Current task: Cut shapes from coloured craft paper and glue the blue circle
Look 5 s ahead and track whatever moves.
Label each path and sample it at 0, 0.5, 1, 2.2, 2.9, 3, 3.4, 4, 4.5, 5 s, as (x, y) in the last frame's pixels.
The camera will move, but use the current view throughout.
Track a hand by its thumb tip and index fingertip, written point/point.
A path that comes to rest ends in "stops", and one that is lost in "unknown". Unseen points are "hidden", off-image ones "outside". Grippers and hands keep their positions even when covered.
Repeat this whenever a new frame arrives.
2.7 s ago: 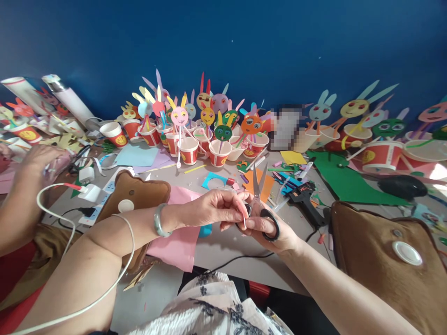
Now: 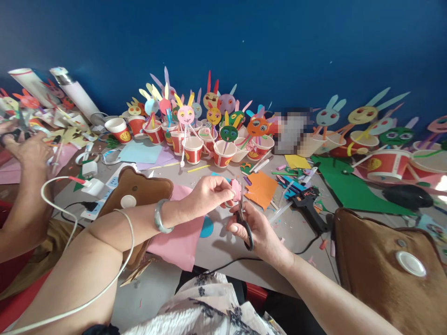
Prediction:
black-handled scissors: (242, 216) (244, 215) (244, 214) (282, 195) (283, 196) (283, 198) (261, 193) stops
small pink paper cutout: (236, 190) (235, 188) (235, 187) (228, 179) (230, 191) (230, 191) (223, 203) (208, 198) (201, 202) (204, 198)
left hand: (234, 192)/(233, 197) (234, 193)/(232, 196) (233, 193)/(233, 197) (227, 182)/(227, 186) (230, 196)/(224, 197) (230, 197)/(224, 198) (220, 205)/(216, 207) (210, 202)/(199, 203) (200, 200)/(193, 201) (197, 197)/(193, 199)
right hand: (229, 225)/(231, 215) (232, 223)/(235, 218) (229, 219)/(236, 220) (269, 196)/(271, 178) (269, 199)/(271, 179) (268, 199)/(271, 177) (274, 188)/(277, 183) (279, 188)/(278, 189) (271, 191)/(274, 190) (260, 196)/(263, 199)

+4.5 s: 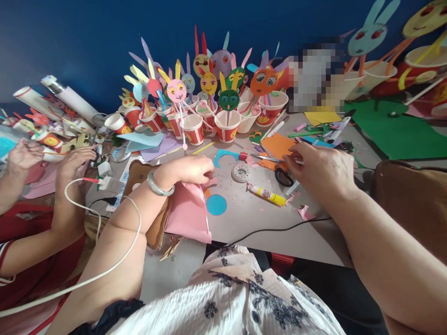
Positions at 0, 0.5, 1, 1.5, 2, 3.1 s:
yellow glue tube: (267, 195) (267, 195) (267, 195) (267, 195) (273, 188) (269, 172)
blue paper circle: (217, 205) (217, 205) (217, 205) (229, 203) (236, 200) (236, 200)
left hand: (209, 181)/(201, 183) (205, 178)/(201, 182) (203, 197)/(208, 196) (219, 203)/(221, 195) (201, 192)/(207, 189) (198, 194)/(197, 203)
right hand: (289, 157)/(292, 156) (275, 165)/(279, 169) (259, 174)/(262, 174) (266, 201)/(275, 191) (271, 188)/(276, 187) (266, 178)/(266, 171)

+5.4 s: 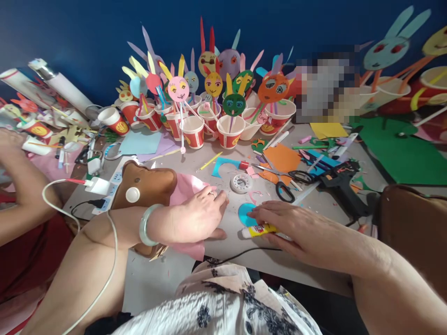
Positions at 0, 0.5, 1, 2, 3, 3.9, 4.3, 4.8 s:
yellow glue tube: hidden (271, 207) (277, 198) (259, 186) (287, 174) (285, 179) (279, 184) (283, 180)
left hand: (227, 235)/(219, 208) (228, 237)/(224, 231) (248, 259)/(247, 229) (251, 258)/(247, 231) (252, 253)/(247, 221) (251, 250)/(244, 219) (250, 249)/(245, 216) (248, 250)/(239, 220)

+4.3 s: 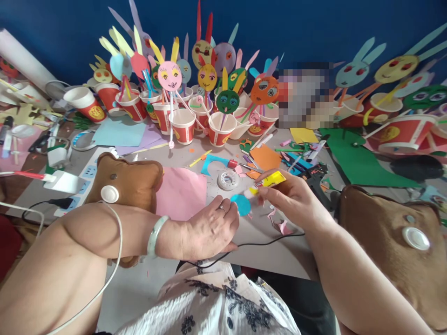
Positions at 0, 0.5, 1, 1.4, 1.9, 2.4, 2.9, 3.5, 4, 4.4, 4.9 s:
yellow glue tube: (267, 182) (271, 179) (250, 185) (263, 181) (253, 189) (305, 176) (260, 192) (269, 177) (277, 172) (271, 175) (249, 192)
blue paper circle: (241, 205) (236, 206) (238, 212) (239, 207) (240, 205) (238, 206) (241, 204) (245, 197) (253, 197) (243, 198) (234, 206)
left hand: (237, 245)/(233, 214) (235, 247)/(227, 217) (235, 250)/(226, 226) (235, 247)/(230, 217) (234, 246)/(228, 217) (221, 225)/(224, 221) (228, 207)/(227, 211) (244, 191)/(232, 201) (247, 206)/(246, 216) (248, 226)/(235, 236) (231, 236)/(224, 218)
right hand: (256, 187)/(257, 185) (262, 176)/(259, 183) (246, 180)/(231, 183) (253, 179)/(246, 180) (241, 193)/(247, 189) (292, 172)/(296, 170) (248, 208)/(246, 187) (251, 197)/(257, 176) (263, 185)/(268, 170) (250, 193)/(259, 174) (243, 200)/(237, 187)

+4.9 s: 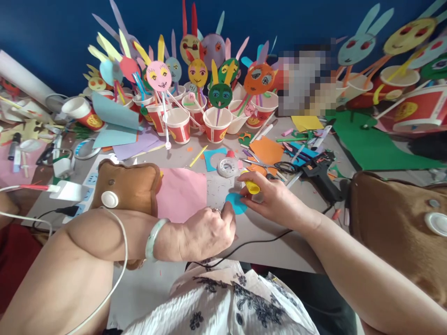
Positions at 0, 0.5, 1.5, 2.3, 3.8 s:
yellow glue tube: (250, 187) (280, 172) (256, 181) hidden (260, 186)
left hand: (234, 233)/(227, 216) (236, 240)/(229, 217) (222, 229)/(231, 215) (225, 232)/(228, 218) (231, 239)/(232, 215)
right hand: (244, 196)/(237, 183) (262, 178)/(259, 162) (250, 179)/(245, 176) unknown

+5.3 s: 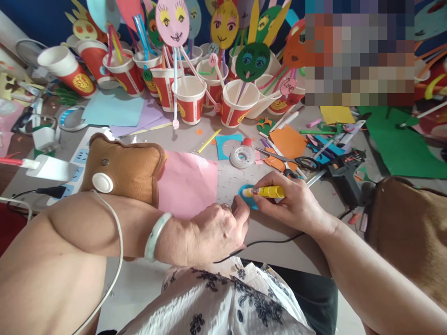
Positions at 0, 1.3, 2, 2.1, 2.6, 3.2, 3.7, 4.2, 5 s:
yellow glue tube: (265, 193) (264, 193) (282, 192) (278, 193) (276, 192) (286, 189) (287, 187) (276, 189) (295, 181)
left hand: (236, 230)/(241, 211) (237, 229)/(243, 211) (238, 233)/(245, 209) (239, 233)/(245, 208) (240, 236)/(244, 209) (240, 237)/(244, 209) (240, 237)/(241, 210) (239, 237)/(242, 209) (242, 240)/(245, 208)
right hand: (253, 195)/(258, 192) (254, 198)/(258, 194) (271, 196)/(276, 192) (267, 198)/(271, 194) (265, 197)/(270, 195) (271, 193)/(278, 188) (272, 190)/(279, 187) (265, 192)/(270, 190) (276, 183)/(287, 180)

